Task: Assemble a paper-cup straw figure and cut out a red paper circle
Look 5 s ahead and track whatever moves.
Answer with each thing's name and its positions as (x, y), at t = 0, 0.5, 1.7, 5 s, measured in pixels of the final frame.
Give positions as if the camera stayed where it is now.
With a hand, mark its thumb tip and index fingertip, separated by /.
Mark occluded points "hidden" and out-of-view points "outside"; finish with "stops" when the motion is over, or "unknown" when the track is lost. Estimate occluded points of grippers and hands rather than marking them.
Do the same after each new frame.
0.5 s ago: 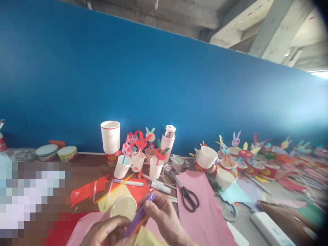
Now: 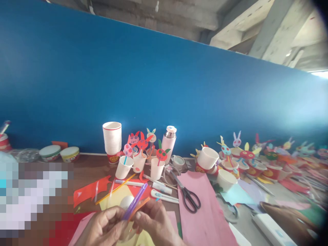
white paper cup: (127, 204) (127, 204) (120, 208) (123, 203)
bunch of purple and orange straws: (135, 204) (137, 211) (141, 203) (125, 233)
right hand: (138, 215)/(131, 214) (142, 204)/(137, 213) (146, 196)/(142, 208) (139, 217)/(137, 216)

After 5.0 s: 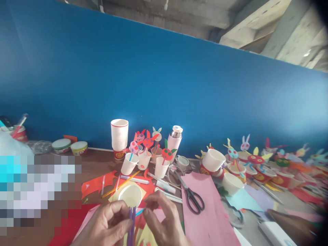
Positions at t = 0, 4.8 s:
right hand: (145, 212)/(143, 210) (148, 214)/(143, 225)

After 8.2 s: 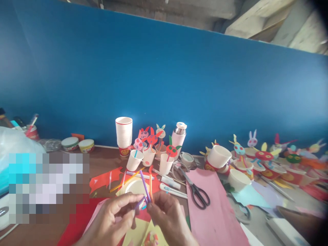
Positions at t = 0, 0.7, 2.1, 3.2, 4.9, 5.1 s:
bunch of purple and orange straws: (145, 195) (140, 204) (140, 219) (140, 221) (141, 223) (142, 223)
left hand: (137, 210)/(143, 199) (143, 203)/(145, 207) (148, 219)/(142, 229) (148, 222)/(145, 234) unknown
right hand: (146, 203)/(148, 211) (141, 218)/(140, 221) (153, 211)/(144, 193) (151, 208)/(147, 209) (149, 228)/(139, 224) (150, 227)/(141, 225)

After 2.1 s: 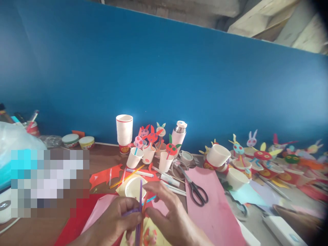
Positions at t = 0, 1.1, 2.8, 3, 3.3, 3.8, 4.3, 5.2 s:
bunch of purple and orange straws: (140, 214) (139, 216) (140, 217) (142, 218) (146, 205) (145, 211) stops
right hand: (153, 207)/(144, 189) (151, 204)/(147, 205) (149, 222)/(139, 219) (150, 221)/(141, 220) (150, 205)/(148, 209) (148, 202)/(149, 211) (146, 200)/(144, 208) (150, 199)/(147, 212)

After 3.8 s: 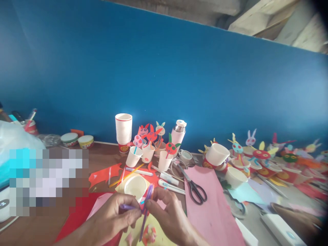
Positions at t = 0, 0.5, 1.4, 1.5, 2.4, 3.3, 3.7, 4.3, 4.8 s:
left hand: (145, 210)/(140, 220) (143, 212)/(144, 216) (137, 215)/(140, 210) (136, 217)/(141, 211) (137, 210)/(137, 218) (145, 210)/(145, 217) (144, 213)/(137, 219) (142, 214)/(133, 222) (146, 213)/(146, 209)
right hand: (147, 201)/(148, 210) (145, 198)/(143, 206) (149, 198)/(146, 210) (147, 201)/(145, 213) (141, 210)/(139, 214) (145, 207)/(136, 203) (147, 207)/(136, 200) (146, 210)/(137, 205) (150, 198)/(143, 199)

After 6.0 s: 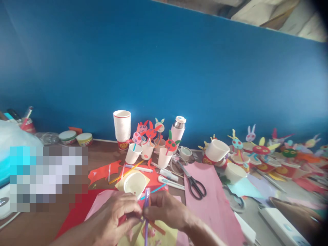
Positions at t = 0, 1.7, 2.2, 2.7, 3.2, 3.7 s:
white paper cup: (134, 185) (134, 185) (134, 187) (136, 191) (138, 198) (138, 198)
bunch of purple and orange straws: (146, 215) (147, 212) (160, 183) (159, 181) (150, 195) (146, 202)
left hand: (139, 215)/(138, 222) (135, 208)/(132, 226) (130, 189)/(130, 164) (138, 200)/(143, 180) (134, 210)/(142, 191) (136, 210)/(144, 193)
right hand: (143, 217)/(145, 221) (145, 219)/(140, 216) (159, 186)/(157, 185) (158, 181)/(158, 180) (151, 198)/(146, 198) (151, 204)/(147, 207)

